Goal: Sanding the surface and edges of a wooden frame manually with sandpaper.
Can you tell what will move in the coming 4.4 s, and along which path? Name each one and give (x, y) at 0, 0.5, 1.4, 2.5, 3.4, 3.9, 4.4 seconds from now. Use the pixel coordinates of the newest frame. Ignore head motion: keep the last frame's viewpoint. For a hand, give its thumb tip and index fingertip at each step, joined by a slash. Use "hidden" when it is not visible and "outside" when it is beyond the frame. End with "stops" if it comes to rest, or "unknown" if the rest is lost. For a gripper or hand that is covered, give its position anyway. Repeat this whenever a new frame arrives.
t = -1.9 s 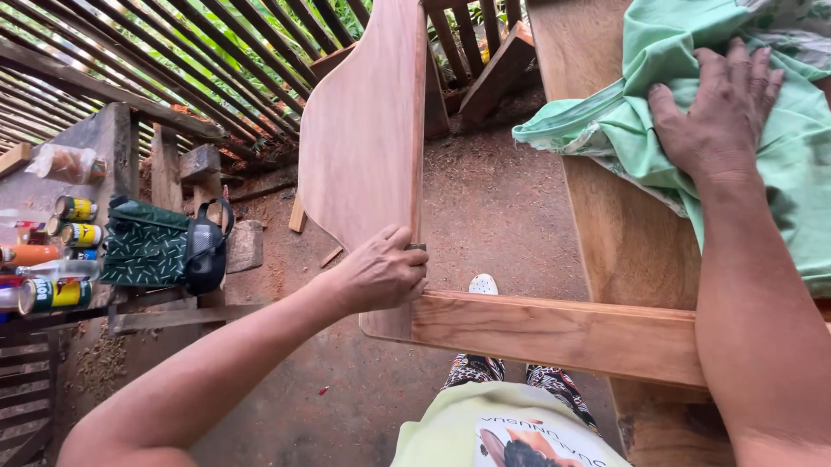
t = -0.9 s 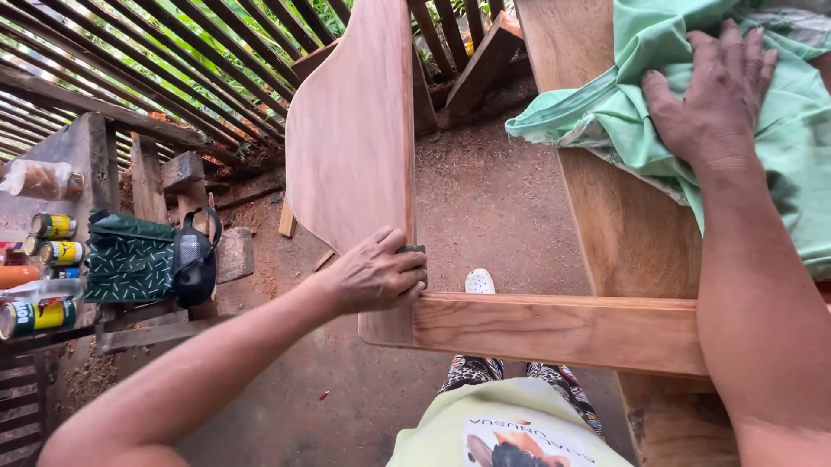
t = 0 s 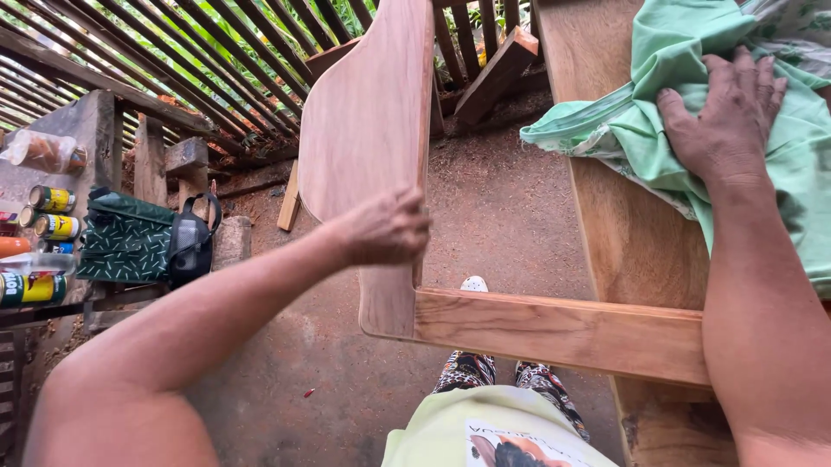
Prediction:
small gray sandpaper piece: (423, 218) (427, 211) (425, 231) (428, 221) (438, 164) (441, 159) (395, 160)
left hand: (426, 249)/(398, 246) (429, 245)/(400, 246) (426, 258)/(401, 255) (434, 242)/(408, 243) (442, 170)/(421, 174) (434, 147)/(431, 161) (389, 171)/(396, 164)
right hand: (664, 95)/(709, 60) (665, 96)/(710, 61) (667, 96)/(711, 63) (669, 101)/(718, 65) (677, 102)/(724, 68) (675, 102)/(720, 67) (726, 80)/(760, 37)

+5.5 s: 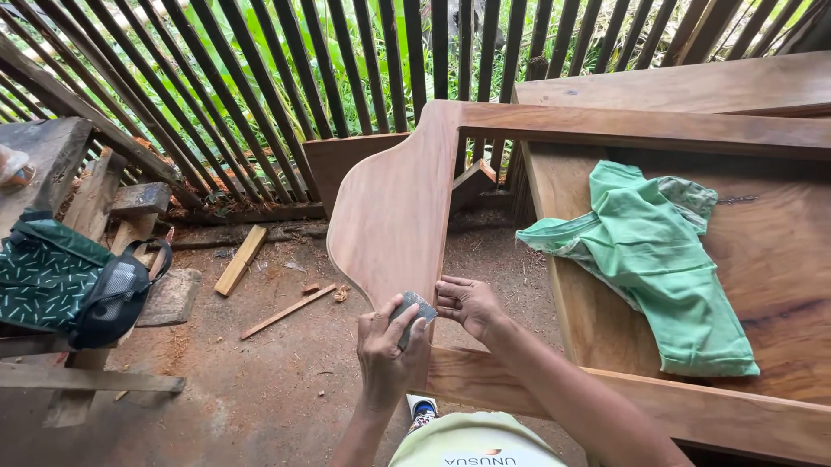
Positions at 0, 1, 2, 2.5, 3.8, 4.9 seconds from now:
small gray sandpaper piece: (414, 315) (450, 316) (467, 283) (467, 282) (455, 269) (472, 273)
left hand: (422, 322)/(415, 308) (458, 338)/(439, 307) (427, 311)/(415, 280) (434, 314)/(426, 284) (442, 276)/(444, 289) (401, 294)/(353, 266)
right hand: (442, 283)/(438, 280) (455, 286)/(445, 281) (451, 259)/(460, 252) (458, 253)/(458, 256) (479, 263)/(472, 250) (464, 265)/(468, 265)

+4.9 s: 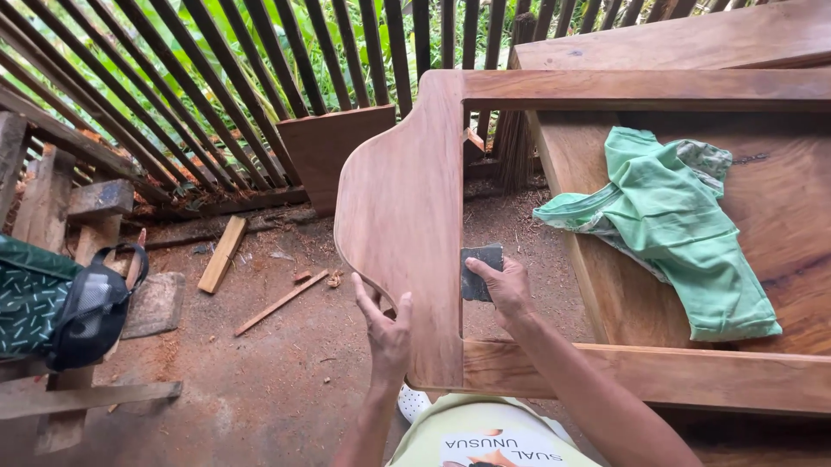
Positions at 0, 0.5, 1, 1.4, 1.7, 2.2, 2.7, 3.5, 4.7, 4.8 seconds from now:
small gray sandpaper piece: (480, 271) (478, 204) (477, 207) (478, 166) (478, 155) (477, 156) (475, 167) (475, 118) (478, 124) (478, 125)
right hand: (471, 263)/(475, 262) (467, 200)/(472, 198) (465, 201)/(469, 201) (466, 163)/(469, 162) (467, 151)/(473, 153) (467, 152)/(470, 153) (467, 162)/(468, 168) (465, 111)/(471, 115) (466, 111)/(474, 114) (467, 117)/(474, 120)

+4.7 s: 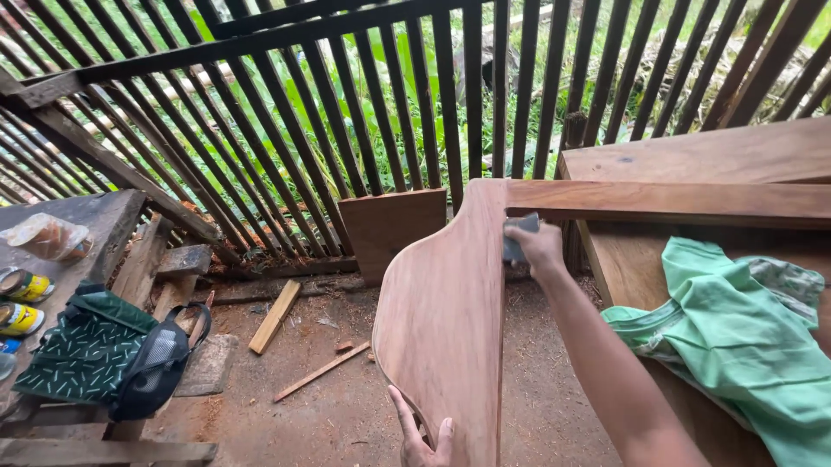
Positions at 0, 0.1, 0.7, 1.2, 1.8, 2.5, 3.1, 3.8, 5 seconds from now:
small gray sandpaper piece: (519, 237) (519, 239) (517, 229) (520, 253) (522, 294) (524, 282) (525, 345) (505, 438) (504, 464)
left hand: (445, 424)/(390, 391) (446, 422)/(390, 390) (443, 430)/(387, 395) (445, 430)/(389, 396) (449, 432)/(391, 394) (451, 440)/(394, 399) (453, 443)/(393, 400) (441, 448)/(378, 405) (429, 451)/(370, 408)
right hand: (508, 225)/(515, 227) (508, 232)/(515, 233) (507, 226)/(514, 227) (506, 243)/(512, 243) (509, 285)/(514, 289) (513, 279)/(519, 283) (512, 342)/(516, 346) (491, 423)/(494, 429) (486, 446)/(492, 453)

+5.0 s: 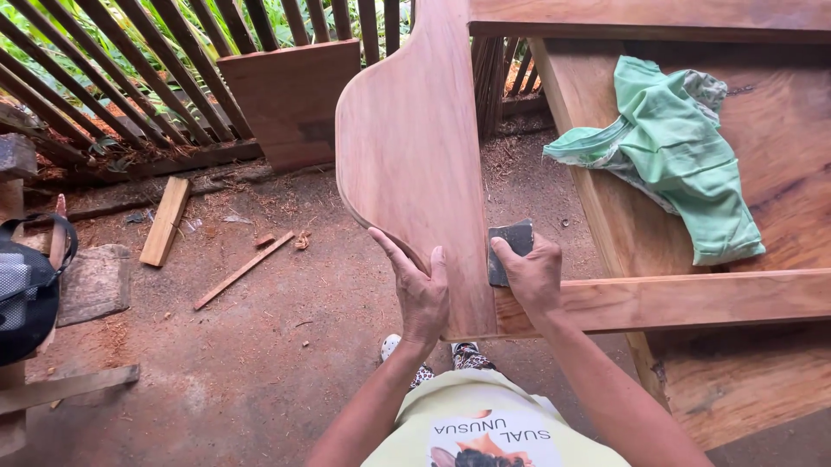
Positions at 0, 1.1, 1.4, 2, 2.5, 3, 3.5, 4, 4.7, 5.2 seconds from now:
small gray sandpaper piece: (509, 253) (504, 243) (504, 249) (502, 242) (503, 258) (503, 235) (502, 231) (505, 209) (478, 52) (484, 69)
right hand: (490, 243)/(496, 248) (488, 237)/(493, 240) (487, 241)/(491, 245) (482, 239)/(489, 243) (483, 248)/(489, 251) (485, 231)/(489, 234) (484, 220)/(491, 222) (491, 196)/(495, 198) (470, 50)/(473, 53) (473, 65)/(480, 71)

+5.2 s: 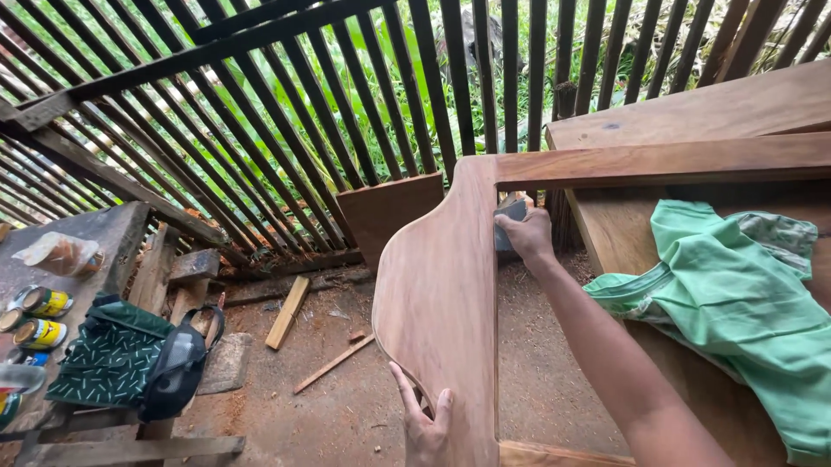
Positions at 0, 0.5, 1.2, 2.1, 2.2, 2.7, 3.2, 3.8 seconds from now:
small gray sandpaper piece: (509, 222) (511, 202) (512, 212) (495, 217) (495, 203) (490, 393) (501, 385) (490, 347)
left hand: (446, 395)/(390, 366) (446, 397)/(390, 367) (447, 396)/(389, 363) (444, 396)/(388, 364) (443, 397)/(388, 364) (444, 394)/(386, 361) (449, 410)/(387, 375) (472, 413)/(441, 378)
right hand: (499, 218)/(506, 224) (500, 200)/(506, 201) (502, 210)/(506, 212) (480, 208)/(489, 216) (483, 196)/(491, 207) (476, 387)/(488, 383) (478, 382)/(497, 372) (485, 318)/(498, 358)

